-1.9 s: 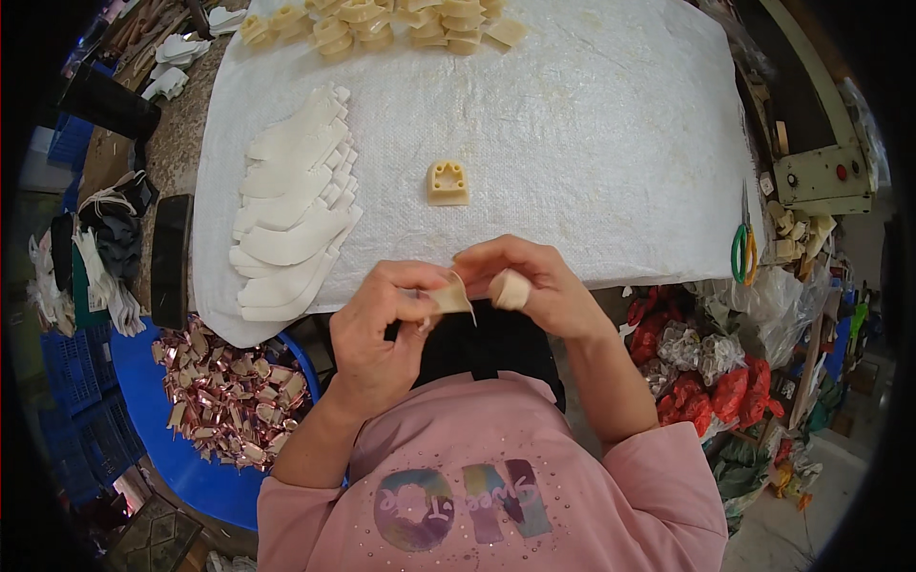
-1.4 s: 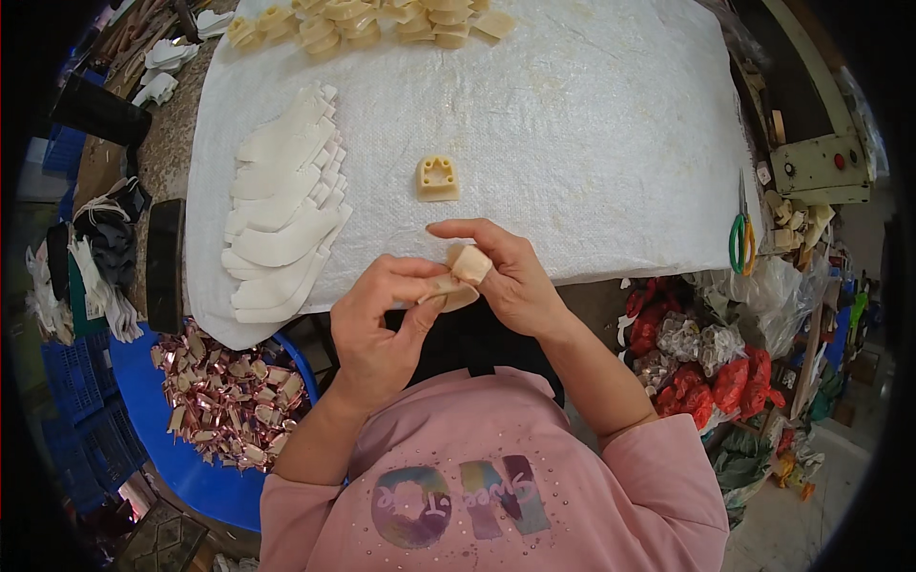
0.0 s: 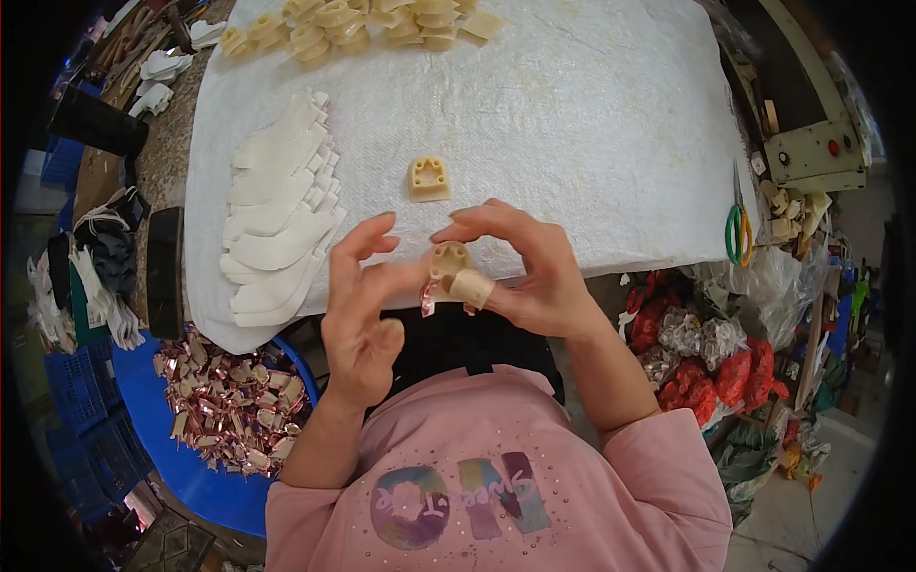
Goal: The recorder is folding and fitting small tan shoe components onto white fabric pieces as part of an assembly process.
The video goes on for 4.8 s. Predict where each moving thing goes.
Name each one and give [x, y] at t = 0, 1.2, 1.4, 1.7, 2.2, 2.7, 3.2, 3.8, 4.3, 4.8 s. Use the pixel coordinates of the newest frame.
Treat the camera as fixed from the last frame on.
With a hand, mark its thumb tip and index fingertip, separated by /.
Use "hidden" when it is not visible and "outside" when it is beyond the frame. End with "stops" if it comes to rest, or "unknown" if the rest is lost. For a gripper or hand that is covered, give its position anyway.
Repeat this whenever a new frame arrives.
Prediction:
tan shoe heel with metallic pink wrap: [448, 272] [421, 280] [415, 281] [412, 270] [424, 269] [431, 293] [439, 289] [414, 275] [388, 283] hidden
left hand: [410, 309]/[414, 253] [394, 272]/[391, 221] [407, 276]/[396, 218] [334, 264]/[383, 196] [454, 292]/[424, 239] [452, 299]/[430, 260] [462, 287]/[421, 271] [438, 273]/[398, 258] [405, 296]/[387, 283] [179, 393]/[160, 383]
right hand: [452, 294]/[446, 229] [435, 282]/[400, 242] [430, 287]/[400, 252] [459, 241]/[410, 221] [450, 256]/[444, 248] [445, 252]/[441, 262] [455, 250]/[433, 254] [457, 239]/[424, 236] [401, 293]/[401, 265] [355, 237]/[327, 212]

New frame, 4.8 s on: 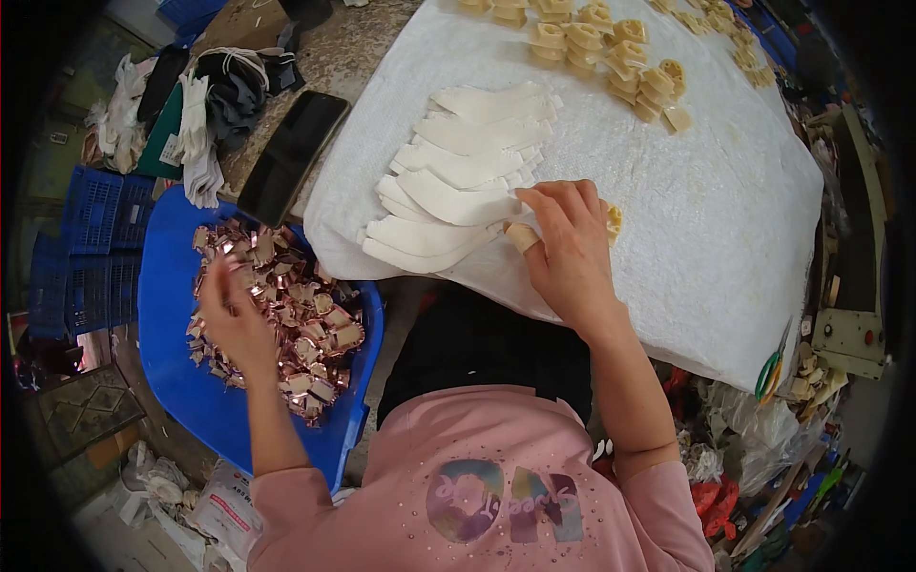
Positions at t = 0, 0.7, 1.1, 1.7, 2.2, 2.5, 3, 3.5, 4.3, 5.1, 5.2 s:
tan plastic shoe heel: [613, 222] [613, 222] [606, 217] [610, 310] [598, 308] [597, 299] [584, 289] [583, 300] [578, 288] [602, 327] [602, 325]
white strip with metallic pink face: [458, 203] [517, 269] [538, 243] [568, 269] [554, 279] [560, 275] [564, 288] [564, 296] [594, 273] [598, 315] [596, 314]
left hand: [235, 277]/[217, 256] [500, 246]/[539, 241] [533, 236]/[552, 221] [558, 267]/[586, 261] [563, 283]/[587, 273] [559, 287]/[580, 266] [556, 285]/[557, 278] [558, 298]/[563, 282] [551, 298]/[561, 297] [570, 338]/[581, 338] [569, 336]/[581, 336]
right hand: [528, 234]/[520, 199] [593, 287]/[581, 266] [610, 238]/[616, 208] [604, 311]/[636, 300] [598, 308]/[623, 299] [595, 308]/[617, 295] [581, 317]/[589, 306] [580, 316]/[585, 299] [571, 330]/[588, 311] [621, 341]/[598, 313] [618, 339]/[596, 311]

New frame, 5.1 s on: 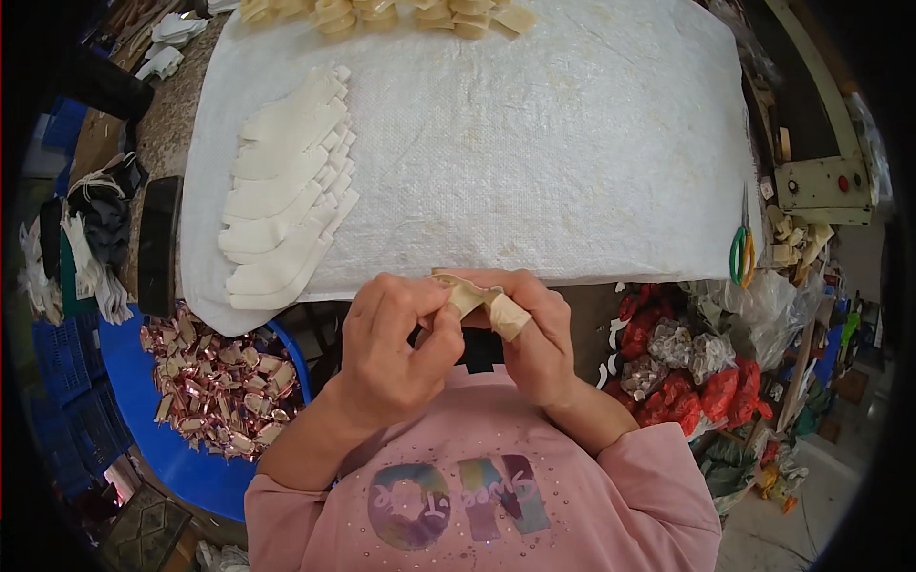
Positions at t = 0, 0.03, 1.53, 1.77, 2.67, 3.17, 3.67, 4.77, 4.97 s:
tan plastic shoe heel: [464, 297] [463, 295] [459, 293] [460, 287] [439, 290] [454, 316] [440, 285] [449, 290] [458, 291]
white strip with metallic pink face: [465, 282] [463, 281] [449, 270] [450, 274] [425, 268] [427, 272] [428, 277] [444, 312] [463, 266]
left hand: [443, 318]/[448, 317] [442, 316]/[447, 315] [448, 280]/[440, 270] [452, 281]/[441, 272] [428, 290]/[424, 226] [438, 313]/[443, 237] [431, 292]/[421, 217] [461, 300]/[457, 252] [468, 298]/[449, 257]
right hand: [505, 300]/[465, 279] [500, 300]/[462, 277] [463, 276]/[462, 259] [460, 282]/[467, 264] [454, 301]/[450, 253] [444, 296]/[422, 288] [461, 284]/[421, 245] [462, 270]/[466, 270] [483, 251]/[463, 257]

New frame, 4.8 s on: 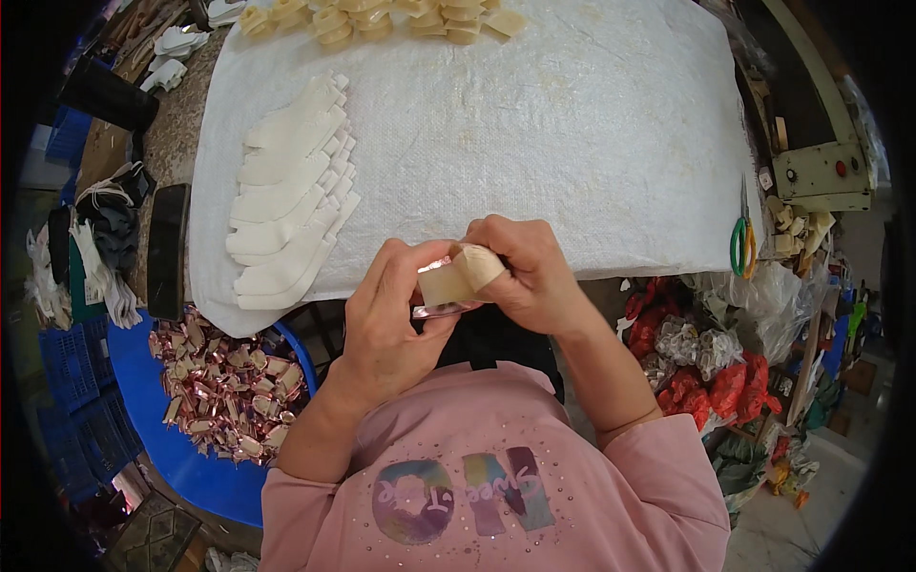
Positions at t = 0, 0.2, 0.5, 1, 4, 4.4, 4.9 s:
white strip with metallic pink face: [441, 306] [459, 262] [445, 257] [437, 251] hidden hidden hidden
left hand: [458, 295]/[451, 247] [466, 293]/[444, 253] [479, 287]/[437, 261] [468, 272]/[423, 257] [222, 339]/[204, 327] [275, 303]/[247, 281] [283, 295]/[230, 283]
right hand: [458, 265]/[462, 266] [478, 246]/[458, 253] [462, 259]/[441, 242] [463, 257]/[441, 232] unknown

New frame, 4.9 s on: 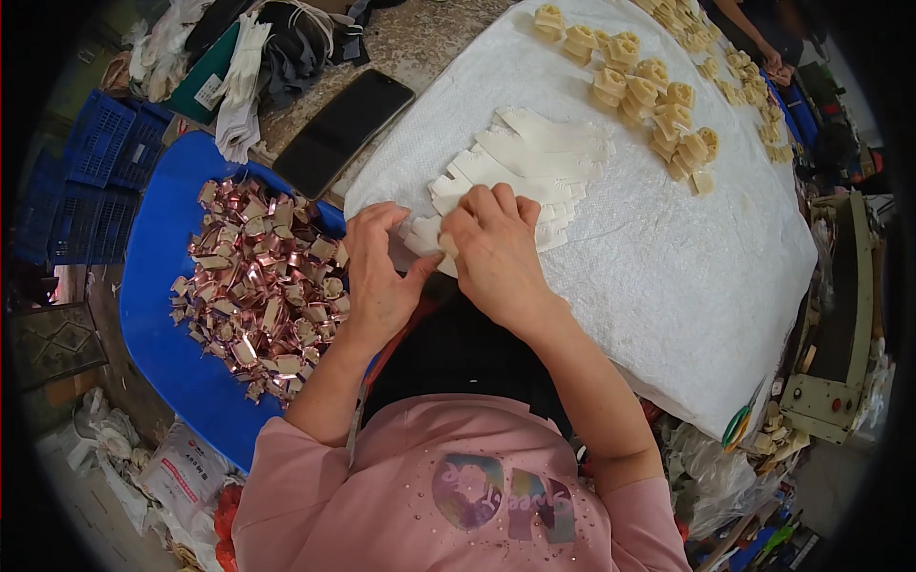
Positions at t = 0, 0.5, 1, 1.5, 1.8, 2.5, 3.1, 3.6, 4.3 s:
tan plastic shoe heel: [701, 183] [701, 183] [701, 183] [701, 183] [701, 183] [654, 248] [664, 311] [631, 341] [618, 334]
white strip with metallic pink face: [434, 243] [425, 239] [645, 262] [608, 276] [577, 273] [564, 258] [574, 281] [596, 293] [591, 309]
left hand: [432, 256]/[404, 211] [429, 255]/[414, 222] [422, 250]/[414, 219] [558, 284]/[578, 268] [572, 277]/[582, 274] [564, 273]/[575, 264] [570, 283]/[589, 290] [594, 294]/[610, 290] [597, 321]/[612, 300]
right hand: [457, 249]/[451, 232] [437, 252]/[435, 230] [687, 260]/[693, 255] [625, 276]/[638, 252] [689, 195]/[716, 178] [656, 254]/[665, 244] [660, 328]/[680, 291] [622, 343]/[659, 332] [612, 332]/[649, 322]

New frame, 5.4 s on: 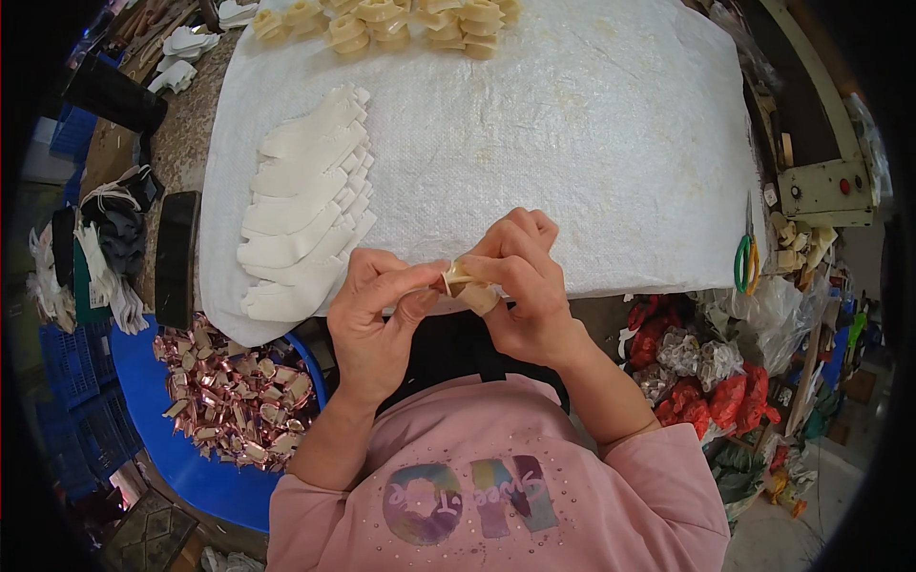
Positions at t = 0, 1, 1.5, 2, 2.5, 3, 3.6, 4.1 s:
tan plastic shoe heel: [459, 277] [435, 284] [485, 297] [482, 310] [484, 292] [479, 293] [472, 285] [456, 303]
white strip with metallic pink face: [447, 282] [465, 248] [485, 279] [492, 294] [482, 302] [464, 276] [461, 267] [440, 278]
left hand: [435, 290]/[436, 263] [427, 300]/[429, 301] [464, 318]/[473, 319] [458, 315]/[453, 326] [461, 305]/[454, 304] [468, 288]/[460, 278] [464, 303]/[459, 299] [444, 295]/[447, 238]
right hand: [472, 286]/[465, 277] [495, 297]/[499, 266] [530, 294]/[497, 277] [498, 290]/[481, 255] [481, 275]/[462, 222] [482, 285]/[478, 266] [475, 297]/[459, 236] [461, 310]/[459, 263]

